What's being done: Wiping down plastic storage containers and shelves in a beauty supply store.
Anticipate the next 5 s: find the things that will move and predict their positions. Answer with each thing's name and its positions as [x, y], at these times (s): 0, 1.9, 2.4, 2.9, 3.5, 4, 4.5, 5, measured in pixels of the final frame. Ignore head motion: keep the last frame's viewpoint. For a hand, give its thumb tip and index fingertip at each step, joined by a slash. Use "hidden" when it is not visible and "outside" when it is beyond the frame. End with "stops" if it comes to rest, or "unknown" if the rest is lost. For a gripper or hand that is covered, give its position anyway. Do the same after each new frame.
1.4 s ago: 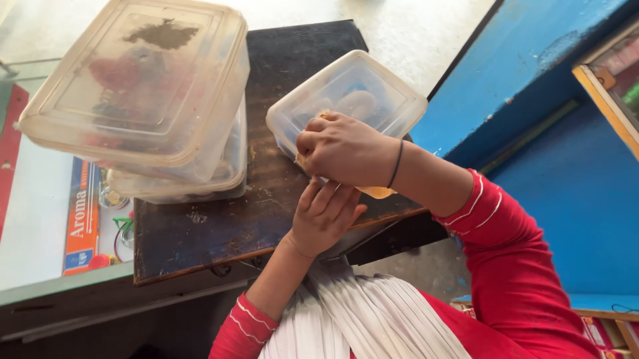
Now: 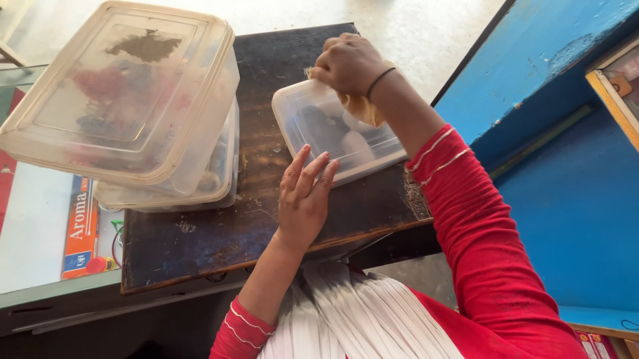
beige cleaning cloth: [357, 103] [380, 207] [423, 282] outside outside outside outside outside
clear container with dark and white items: [337, 130] outside hidden hidden hidden hidden hidden hidden
left hand: [330, 178]/[335, 161] [10, 256]/outside unknown
right hand: [313, 71]/[317, 72] [379, 166]/[381, 156] [448, 273]/[454, 261] outside outside outside outside outside

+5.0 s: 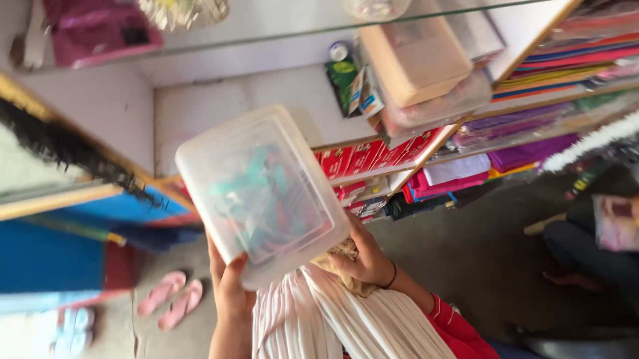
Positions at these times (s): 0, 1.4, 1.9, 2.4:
beige cleaning cloth: [344, 264] [267, 319] [292, 149] [286, 100]
clear container with teal items: [263, 194] outside hidden hidden
right hand: [333, 255]/[339, 210] [264, 298]/[274, 290] [298, 132]/[311, 124] [287, 98]/[288, 68]

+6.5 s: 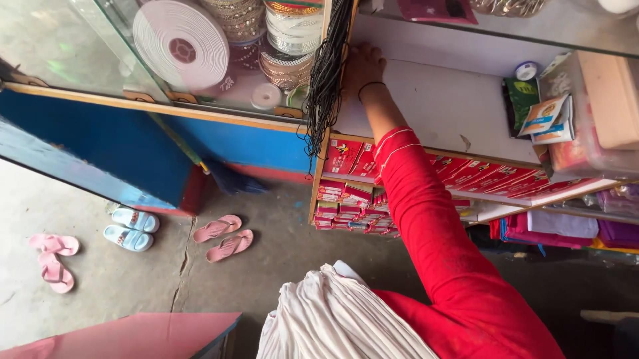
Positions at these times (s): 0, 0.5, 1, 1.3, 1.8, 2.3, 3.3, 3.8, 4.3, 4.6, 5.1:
beige cleaning cloth: hidden [395, 85] [353, 124] [357, 93] [347, 73] [336, 82] [355, 107] [461, 107] [471, 114] [473, 115] [469, 109]
peach plastic box: [614, 100] [614, 100] [614, 100] [614, 100] [614, 100] [614, 100] [614, 100] [614, 100] [614, 100] [638, 102] [568, 144]
right hand: [342, 73]/[348, 49] [390, 87]/[389, 72] [357, 129]/[353, 111] [353, 106]/[343, 88] [348, 54]/[348, 47] [343, 79]/[345, 68] [356, 122]/[348, 112] [448, 130]/[448, 106] [463, 143]/[465, 120] [464, 143]/[467, 121] [460, 132]/[465, 108]

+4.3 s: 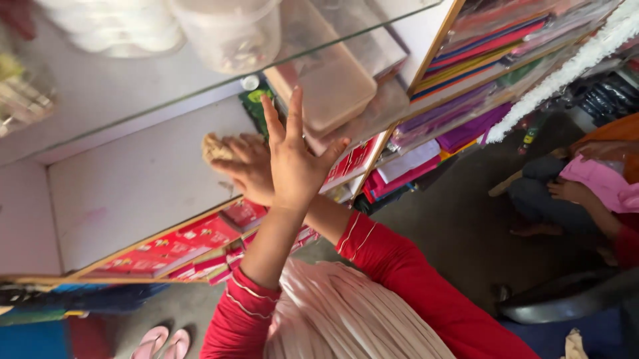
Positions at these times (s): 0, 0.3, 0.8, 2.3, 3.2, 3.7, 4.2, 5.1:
beige cleaning cloth: [217, 150] [218, 150] [213, 145] [223, 119] [192, 169] [362, 191] [388, 164] [378, 173]
peach plastic box: [319, 75] [318, 72] [285, 147] hidden hidden hidden hidden hidden
clear container with red items: [364, 115] [364, 115] [364, 115] [364, 115] [364, 115] [364, 115] [339, 91] [334, 104]
shiny silver and red box: [371, 42] [371, 42] [371, 42] [371, 42] [371, 42] [371, 42] [358, 43] [358, 57]
left hand: [345, 142]/[294, 89] [338, 124]/[305, 99] [317, 230]/[274, 206] unknown
right hand: [234, 177]/[212, 161] [234, 178]/[212, 161] [226, 168]/[205, 149] [244, 132]/[226, 125] [205, 195]/[191, 181] [361, 187]/[382, 160] [379, 154]/[400, 109] [377, 165]/[393, 121]

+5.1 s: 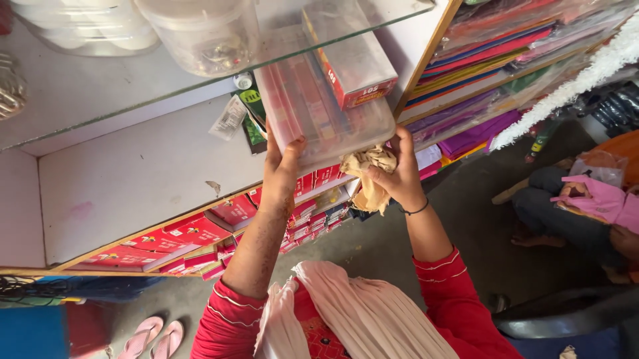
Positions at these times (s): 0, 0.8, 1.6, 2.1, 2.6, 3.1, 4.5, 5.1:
beige cleaning cloth: [368, 177] [374, 213] [354, 356] outside outside outside outside [330, 314]
clear container with red items: [324, 105] [313, 139] [227, 333] [243, 352] outside hidden hidden hidden
shiny silver and red box: [349, 58] [340, 97] [236, 299] [264, 329] outside hidden hidden hidden
left hand: [298, 144]/[272, 116] [287, 198]/[260, 167] outside/[188, 335] outside/[208, 349] outside outside outside outside/[194, 348]
right hand: [367, 169]/[387, 125] [374, 216]/[417, 139] [340, 349]/[318, 251] outside/[349, 286] outside unknown

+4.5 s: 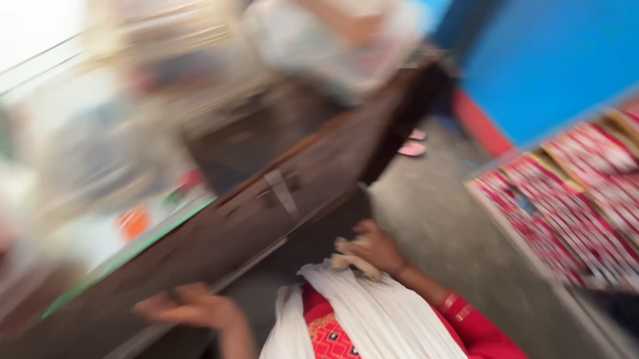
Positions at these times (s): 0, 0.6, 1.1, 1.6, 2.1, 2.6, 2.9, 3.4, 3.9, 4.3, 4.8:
beige cleaning cloth: [353, 257] [571, 324] outside outside outside outside outside outside outside outside outside
left hand: [191, 290]/[161, 293] [529, 216]/[539, 201] outside outside outside outside outside outside outside outside outside
right hand: [353, 252]/[362, 230] [603, 326]/[608, 331] outside outside outside outside outside outside outside outside outside

